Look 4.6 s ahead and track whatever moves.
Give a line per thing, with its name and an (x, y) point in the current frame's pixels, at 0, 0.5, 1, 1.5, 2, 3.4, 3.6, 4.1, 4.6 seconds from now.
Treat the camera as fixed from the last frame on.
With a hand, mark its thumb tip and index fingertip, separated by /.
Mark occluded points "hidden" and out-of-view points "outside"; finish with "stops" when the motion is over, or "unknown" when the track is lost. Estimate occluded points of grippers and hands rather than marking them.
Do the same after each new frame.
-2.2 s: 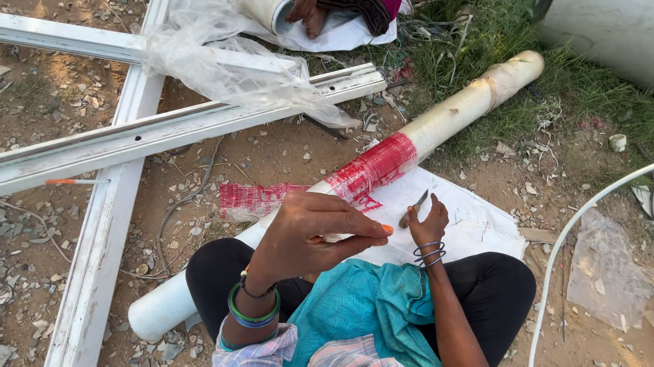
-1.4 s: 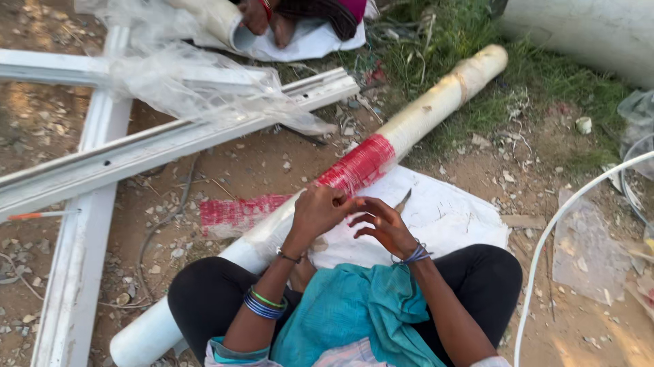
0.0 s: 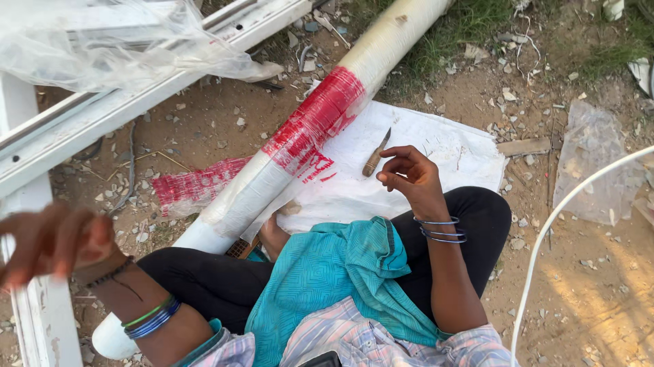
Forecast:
left hand: (169, 200)/(170, 168) (71, 156)/(63, 138) (153, 165)/(150, 140) (210, 148)/(187, 175) (154, 172)/(136, 157) (56, 123)/(35, 116) (55, 116)/(61, 122) (17, 130)/(39, 144) (204, 158)/(194, 144)
right hand: (377, 179)/(381, 156) (368, 171)/(371, 157) (364, 180)/(366, 165) (355, 186)/(357, 172) (278, 137)/(276, 132) (257, 105)/(256, 96) (249, 114)/(252, 108) (288, 88)/(291, 85) (321, 164)/(312, 134)

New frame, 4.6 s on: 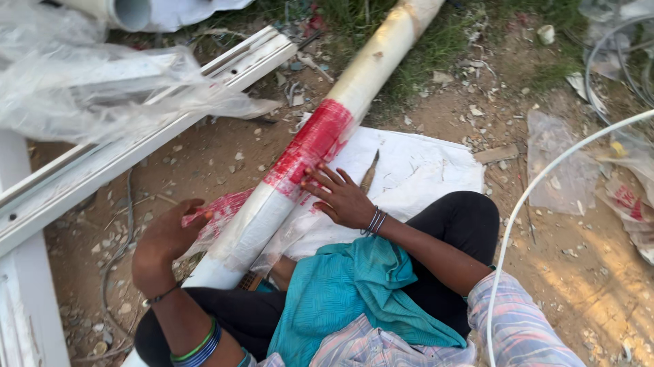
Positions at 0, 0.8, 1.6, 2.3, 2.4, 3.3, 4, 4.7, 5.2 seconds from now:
left hand: (210, 210)/(198, 199) (292, 203)/(273, 179) (309, 215)/(280, 172) (356, 209)/(331, 178) (354, 209)/(332, 181) (352, 215)/(325, 179) (323, 199)/(296, 166) (236, 176)/(209, 150) (248, 182)/(225, 153)
right hand: (316, 204)/(305, 178) (321, 205)/(331, 176) (319, 211)/(327, 183) (344, 225)/(340, 203) (343, 223)/(339, 205) (341, 226)/(343, 213) (331, 217)/(327, 201) (354, 172)/(355, 169) (399, 122)/(409, 114)

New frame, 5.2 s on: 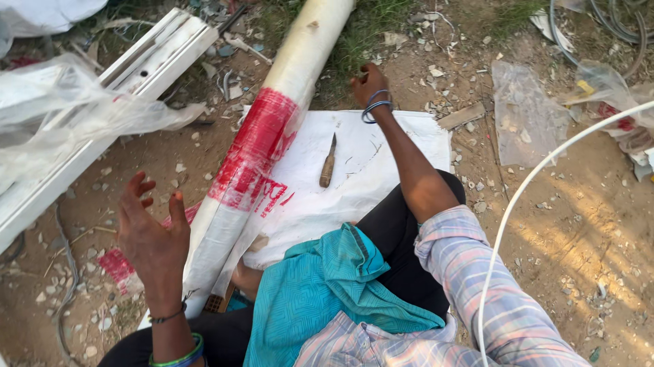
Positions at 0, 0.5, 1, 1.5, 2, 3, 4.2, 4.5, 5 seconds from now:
left hand: (180, 197)/(139, 174) (219, 198)/(188, 173) (251, 193)/(214, 169) (286, 183)/(246, 150) (113, 243)/(86, 233) outside outside outside outside
right hand: (354, 79)/(364, 68) (337, 73)/(345, 59) (344, 71)/(345, 74) (384, 67)/(381, 70) (290, 113)/(292, 104) (145, 235)/(145, 231) (139, 229)/(139, 226) (133, 232)/(134, 229) (146, 233)/(144, 226)

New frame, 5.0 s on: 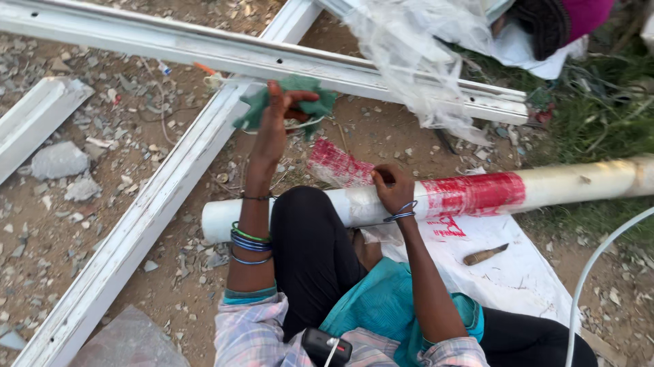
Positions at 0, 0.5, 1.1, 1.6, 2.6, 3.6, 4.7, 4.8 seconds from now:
green mesh rag: (289, 104) (399, 184) (414, 201) (425, 209) (400, 213) (391, 210) (401, 224) (401, 225)
thin white cord: (286, 127) (284, 105) (267, 105) (267, 105) (261, 100) stops
left hand: (270, 94)/(313, 105) (363, 139)/(388, 169) (403, 165)/(384, 144) (408, 180)/(388, 185) (399, 175)/(383, 179) (396, 172)/(409, 166) (407, 182)/(422, 161) (405, 182)/(422, 160)
right hand: (375, 173)/(378, 168) (393, 178)/(432, 141) (420, 188)/(435, 180) (433, 201)/(440, 188) (407, 192)/(420, 180) (398, 200)/(406, 184) (411, 197)/(423, 190) (408, 198)/(419, 190)

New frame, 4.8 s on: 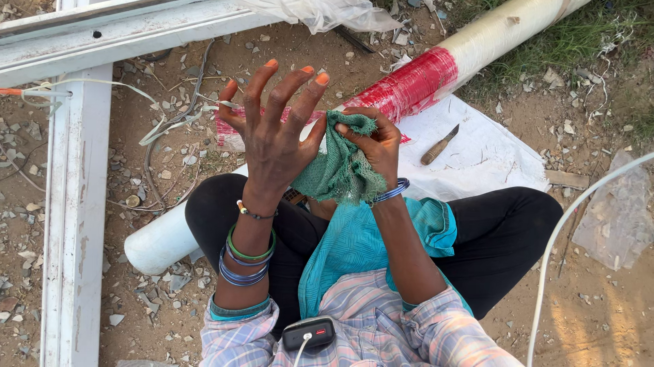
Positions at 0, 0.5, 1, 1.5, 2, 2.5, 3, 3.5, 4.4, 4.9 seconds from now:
green mesh rag: (343, 161) (373, 136) (366, 76) (159, 156) stops
thin white cord: (135, 90) (109, 155) stops
left hand: (326, 114)/(323, 83) (332, 123)/(281, 66) (277, 79)/(246, 53) (293, 35)/(285, 38) (307, 49)/(290, 65) (324, 46)/(301, 60) (329, 69)/(303, 76) (328, 70)/(307, 82) (325, 63)/(306, 71) (326, 64)/(308, 71)
right hand: (340, 129)/(347, 114) (393, 104)/(396, 95) (393, 71)/(383, 61) (266, 120)/(267, 112) (311, 72)/(312, 64) (358, 71)/(371, 60) (334, 72)/(329, 53) (334, 77)/(334, 71) (332, 45)/(336, 41) (327, 49)/(327, 45)

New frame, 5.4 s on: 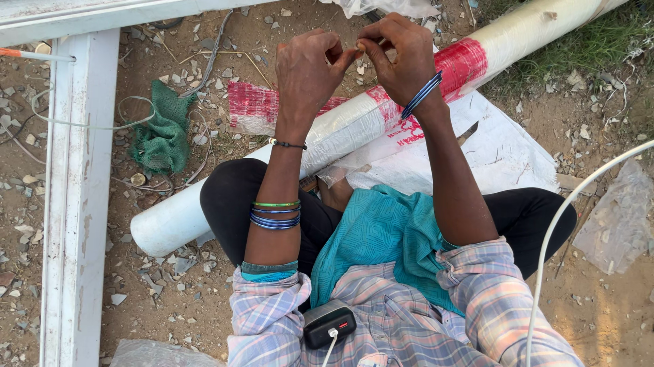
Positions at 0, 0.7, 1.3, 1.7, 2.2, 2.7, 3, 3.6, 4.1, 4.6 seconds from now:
small knife with wooden handle: (463, 138) (463, 138) (463, 138) (463, 138) (463, 138) (463, 138) (455, 155) (451, 143) (372, 163) (383, 121)
left hand: (360, 53)/(337, 59) (358, 51)/(338, 57) (352, 49)/(333, 62) (363, 61)/(338, 64) (369, 66)/(345, 67) (344, 57)/(334, 53) (337, 107)/(327, 97) (312, 117)/(305, 91) (303, 80)/(292, 72) (301, 92)/(293, 76)
right hand: (361, 41)/(362, 36) (371, 44)/(359, 34) (363, 85)/(351, 45) (368, 93)/(391, 48) (363, 108)/(380, 74) (471, 133)/(489, 126) (450, 133)/(481, 124) (449, 132)/(456, 125) (370, 141)/(351, 142) (384, 83)/(377, 105)

